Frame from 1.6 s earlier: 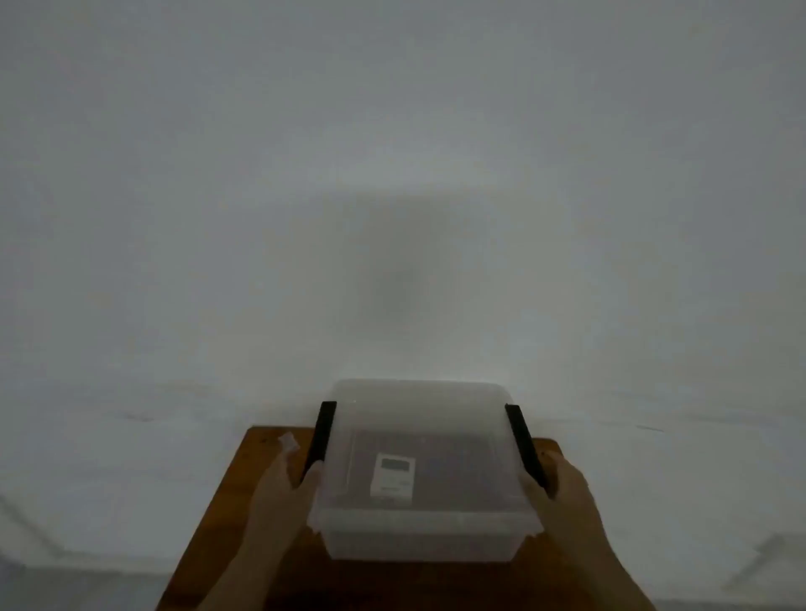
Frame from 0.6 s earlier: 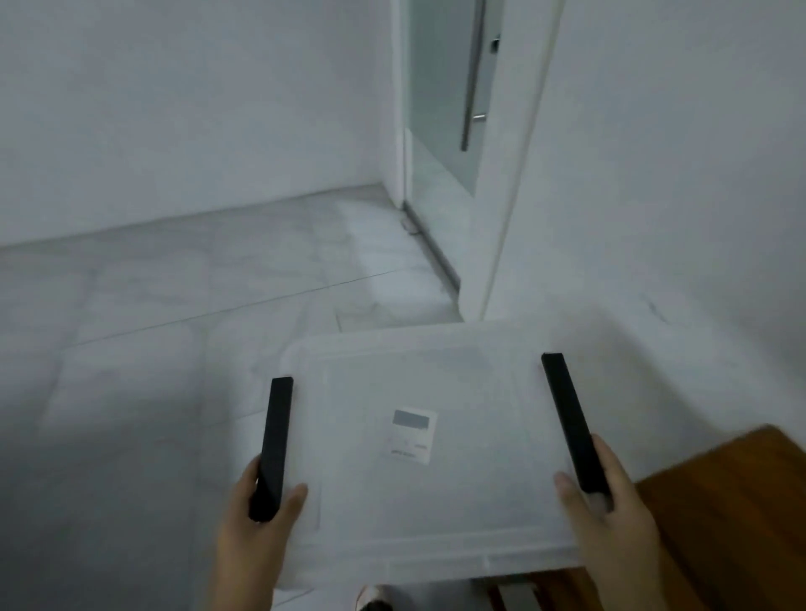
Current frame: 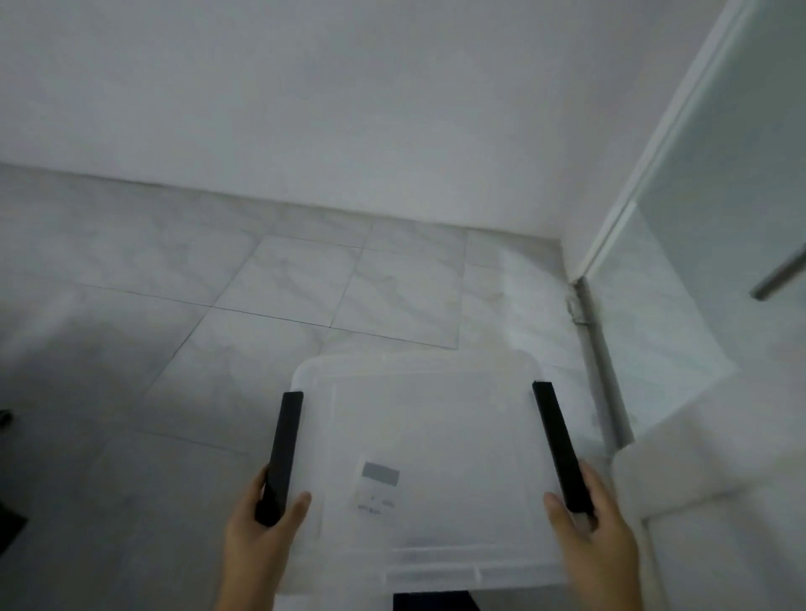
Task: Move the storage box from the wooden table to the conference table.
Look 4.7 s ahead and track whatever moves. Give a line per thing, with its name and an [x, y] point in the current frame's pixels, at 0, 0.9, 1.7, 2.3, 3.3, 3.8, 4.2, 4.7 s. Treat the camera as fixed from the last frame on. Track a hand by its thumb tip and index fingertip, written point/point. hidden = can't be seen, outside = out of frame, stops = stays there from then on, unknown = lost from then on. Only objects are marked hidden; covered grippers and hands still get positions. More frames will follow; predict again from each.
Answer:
clear storage box with black latches: [422, 476] [290, 179] [122, 125] outside outside outside outside outside
clear plastic lid: [422, 464] [288, 175] [119, 123] outside outside outside outside outside
white digital hygrometer: [375, 489] [272, 199] [114, 139] outside outside outside outside outside
left hand: [312, 499]/[283, 461] [245, 193]/[224, 194] [89, 138]/[70, 142] outside outside outside outside outside
right hand: [540, 503]/[568, 460] [340, 175]/[346, 162] [160, 114]/[160, 108] [25, 79]/[24, 74] outside outside outside outside

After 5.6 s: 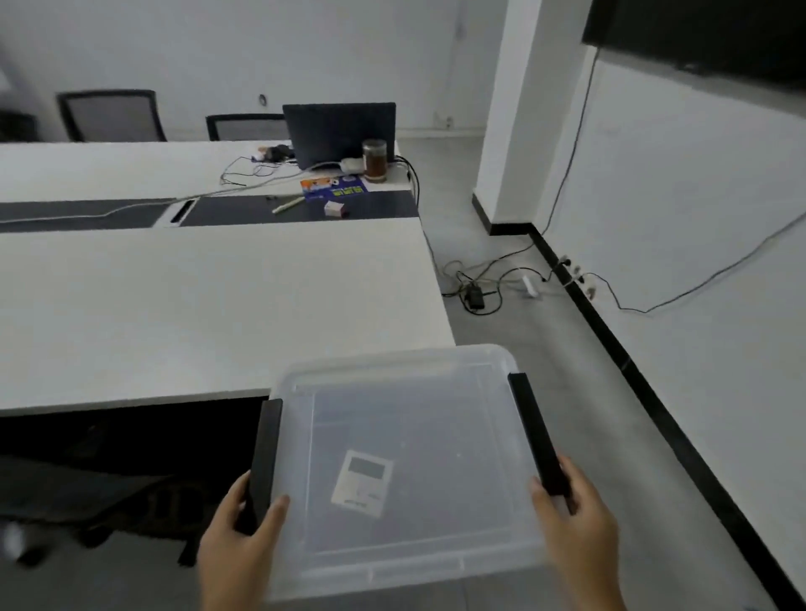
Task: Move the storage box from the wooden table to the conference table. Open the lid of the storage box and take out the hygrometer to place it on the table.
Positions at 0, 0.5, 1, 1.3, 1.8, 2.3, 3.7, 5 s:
clear storage box with black latches: [403, 476] [341, 337] [329, 324] [328, 312] stops
clear plastic lid: [403, 462] [329, 305] [315, 284] [313, 274] [313, 274] [313, 274] [312, 273] [103, 336]
white digital hygrometer: [363, 483] [301, 337] [289, 313] [289, 312] [288, 310] [287, 308] [287, 308] hidden
left hand: [294, 498]/[265, 467] [247, 320]/[231, 308] [249, 284]/[224, 270] [306, 260]/[308, 271] [305, 260]/[305, 268] [262, 257]/[248, 255] [232, 280]/[231, 284] [80, 341]/[44, 349]
right hand: [525, 484]/[545, 449] [408, 311]/[424, 296] [375, 276]/[398, 269] [373, 261]/[393, 246] [390, 269]/[397, 266] [327, 260]/[332, 274] [373, 261]/[370, 279] [139, 288]/[157, 276]

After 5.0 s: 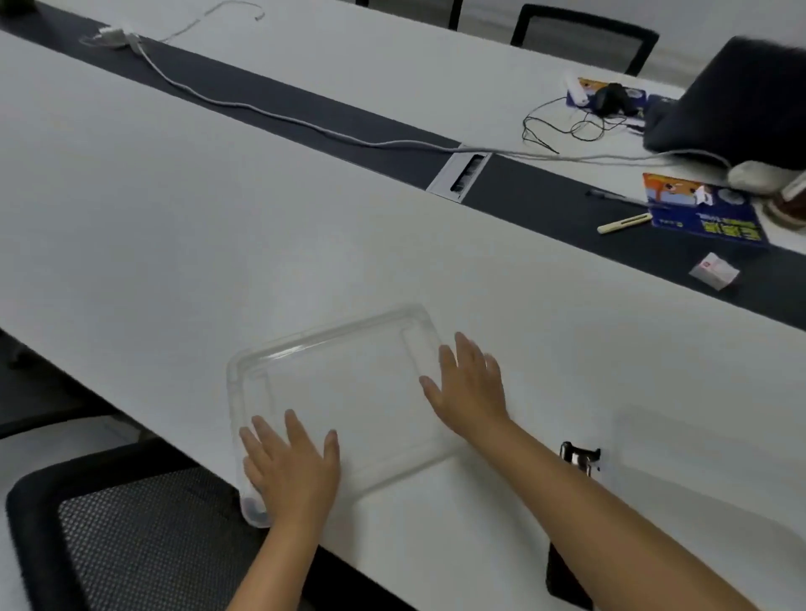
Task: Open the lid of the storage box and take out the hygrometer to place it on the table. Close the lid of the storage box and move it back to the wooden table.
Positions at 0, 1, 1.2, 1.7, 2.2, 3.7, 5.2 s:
white digital hygrometer: hidden [646, 561] [749, 522] outside [796, 585] [706, 328] [659, 305]
left hand: [328, 430]/[283, 410] [620, 534]/[608, 456] [657, 569]/[643, 489] outside outside/[794, 548] [663, 420]/[688, 420] [265, 476]/[234, 488]
right hand: [424, 371]/[444, 341] [647, 608]/[633, 504] [775, 563]/[718, 496] outside/[791, 577] outside/[772, 574] [730, 331]/[731, 313] [435, 384]/[445, 365]

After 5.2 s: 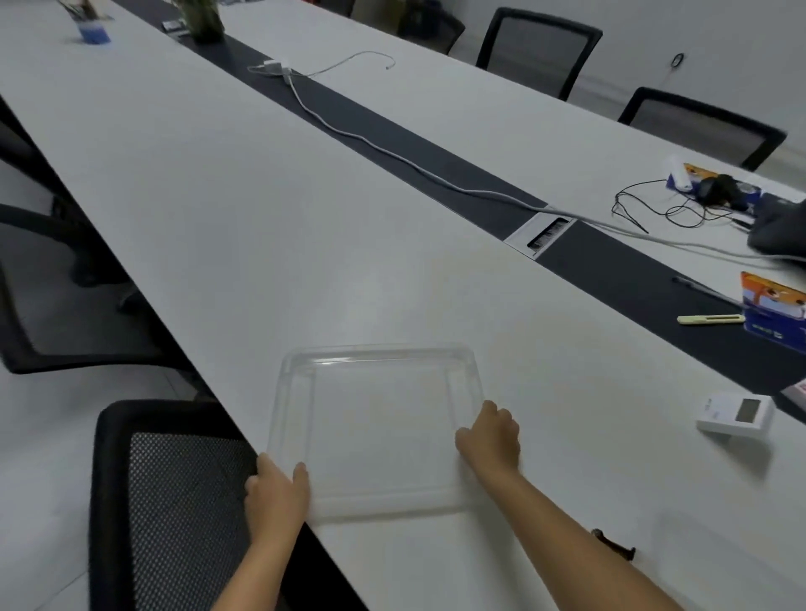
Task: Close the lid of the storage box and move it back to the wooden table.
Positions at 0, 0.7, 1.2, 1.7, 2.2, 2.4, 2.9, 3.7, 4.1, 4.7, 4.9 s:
clear plastic lid: [380, 431] [684, 492] outside outside outside outside outside outside stops
left hand: [296, 467]/[266, 469] [507, 452]/[499, 454] [655, 566]/[637, 600] [689, 557]/[660, 547] [709, 486]/[667, 475] [703, 507]/[687, 540] outside outside outside/[696, 542] outside/[663, 599] outside/[676, 604]
right hand: [472, 430]/[486, 415] outside outside outside outside outside outside outside outside outside outside

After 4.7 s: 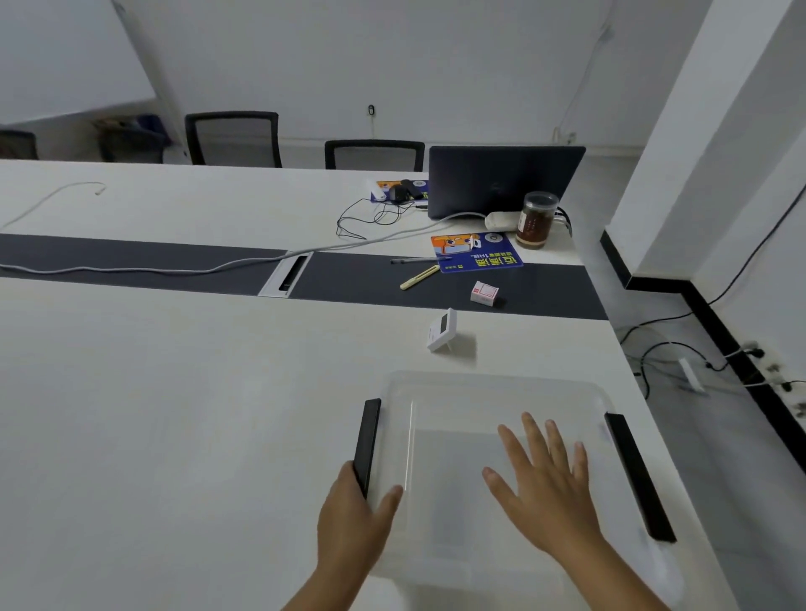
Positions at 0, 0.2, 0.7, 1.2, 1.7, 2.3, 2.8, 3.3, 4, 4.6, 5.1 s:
clear storage box with black latches: [510, 489] [510, 489] [494, 486] [493, 496] outside hidden hidden hidden hidden hidden hidden
clear plastic lid: [510, 476] [510, 476] [495, 473] [491, 481] outside hidden hidden hidden hidden hidden hidden
left hand: [397, 479]/[371, 477] [397, 474]/[375, 474] [397, 483]/[381, 448] [389, 521]/[348, 486] outside unknown
right hand: [504, 480]/[500, 416] [506, 480]/[500, 413] [611, 500]/[638, 470] [598, 510]/[618, 464] outside unknown

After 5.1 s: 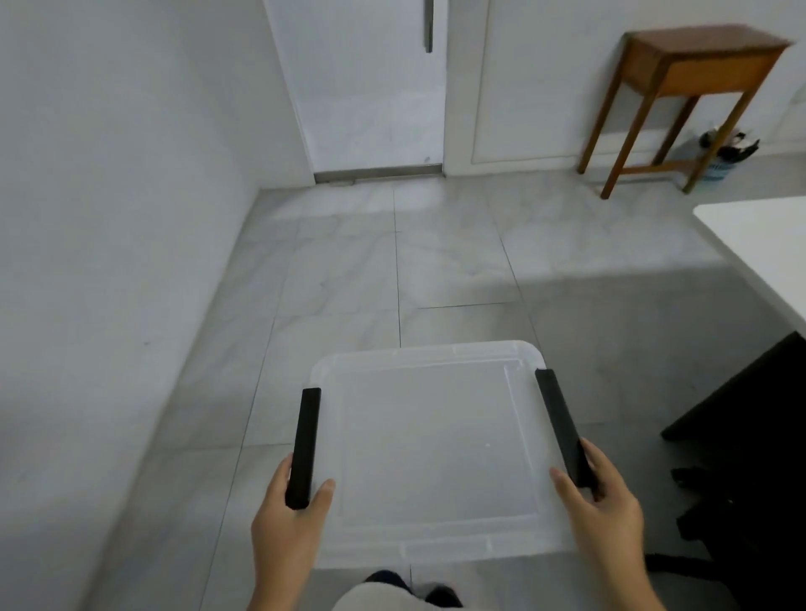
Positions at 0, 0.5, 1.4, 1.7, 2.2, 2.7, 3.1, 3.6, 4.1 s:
clear storage box with black latches: [435, 457] [449, 249] [595, 134] [644, 100] [729, 72] [769, 51] [781, 10] [729, 7] [718, 4]
clear plastic lid: [435, 446] [451, 244] [597, 132] [647, 98] [731, 70] [770, 49] [782, 8] [728, 5] [717, 1]
left hand: [332, 482]/[300, 453] [391, 245]/[375, 234] [556, 125]/[549, 122] [608, 91]/[604, 88] [695, 62]/[690, 61] [735, 46]/[722, 49] [745, 11]/[733, 10] [709, 7]/[693, 10] [694, 2]/[689, 5]
right hand: [549, 475]/[570, 439] [510, 268]/[531, 260] [634, 146]/[653, 148] [677, 113]/[696, 115] [765, 85]/[780, 86] outside outside [759, 5]/[760, 4] outside

